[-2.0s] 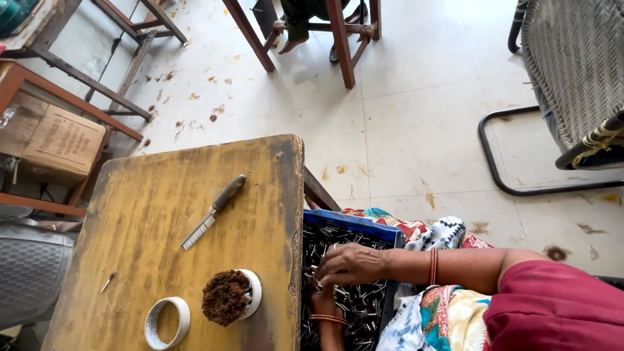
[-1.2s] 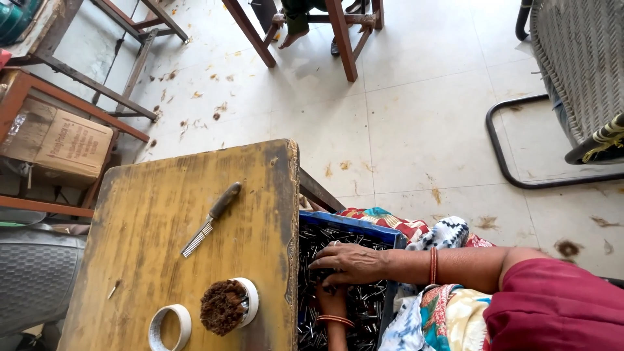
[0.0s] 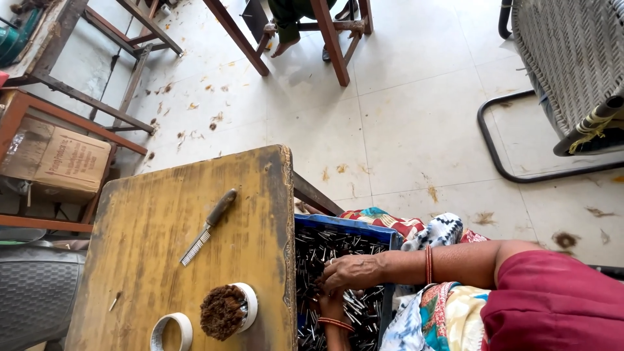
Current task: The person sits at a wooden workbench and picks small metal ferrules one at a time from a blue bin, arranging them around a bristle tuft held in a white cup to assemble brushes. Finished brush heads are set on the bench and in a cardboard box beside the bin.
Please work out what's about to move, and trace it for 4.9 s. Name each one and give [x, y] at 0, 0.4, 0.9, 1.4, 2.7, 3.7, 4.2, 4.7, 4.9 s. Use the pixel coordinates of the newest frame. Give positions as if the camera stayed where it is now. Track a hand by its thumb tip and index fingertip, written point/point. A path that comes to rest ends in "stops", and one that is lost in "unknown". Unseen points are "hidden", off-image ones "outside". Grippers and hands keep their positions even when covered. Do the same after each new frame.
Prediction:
left hand: [340, 282]/[338, 277] [322, 282]/[325, 273] [343, 281]/[333, 273] [308, 279]/[314, 275] [334, 273]/[325, 270] [327, 274]/[323, 263] [307, 280]/[314, 275] [319, 277]/[329, 266] [342, 280]/[336, 266]
right hand: [336, 293]/[326, 292] [331, 299]/[322, 291] [338, 289]/[325, 290] [332, 281]/[310, 285] [331, 282]/[316, 282] [335, 302]/[310, 282] [351, 306]/[329, 307] [347, 317]/[325, 300] [342, 306]/[308, 279]

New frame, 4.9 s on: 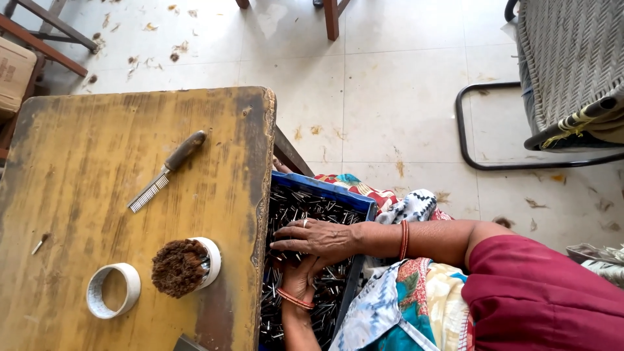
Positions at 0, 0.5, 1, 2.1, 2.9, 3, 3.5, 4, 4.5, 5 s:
bunch of metal ferrules with brown bristle tips: [286, 258] [294, 260] [285, 254] [279, 255] [284, 254] [287, 255] [277, 246] [278, 254] [284, 253] [276, 255]
left hand: [307, 252]/[302, 238] [295, 250]/[291, 242] [306, 247]/[297, 241] [290, 249]/[280, 235] [291, 249]/[288, 242] [300, 251]/[289, 240] [299, 245]/[286, 233] [281, 247]/[282, 242] [299, 250]/[285, 243] [293, 254]/[279, 248]
right hand: [306, 280]/[275, 249] [305, 253]/[292, 251] [299, 258]/[279, 252] [294, 275]/[259, 253] [291, 274]/[279, 267] [286, 268]/[271, 256] [299, 255]/[282, 254] [292, 259]/[274, 257] [290, 254]/[281, 245] [292, 261]/[290, 254]

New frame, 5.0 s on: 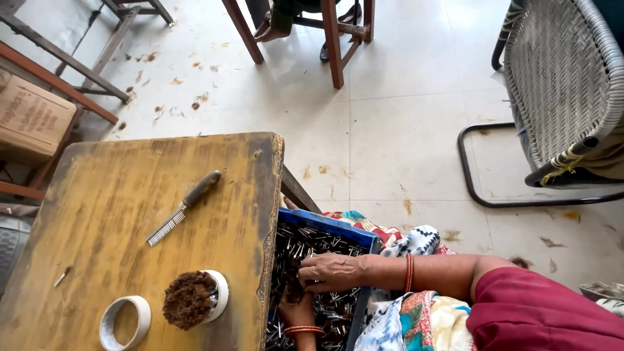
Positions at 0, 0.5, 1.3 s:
bunch of metal ferrules with brown bristle tips: [293, 288] [298, 298] [301, 302]
left hand: [310, 287]/[296, 281] [296, 290]/[300, 287] [288, 289]/[295, 282]
right hand: [309, 293]/[307, 285] [311, 297]/[306, 293] [323, 314]/[313, 313]

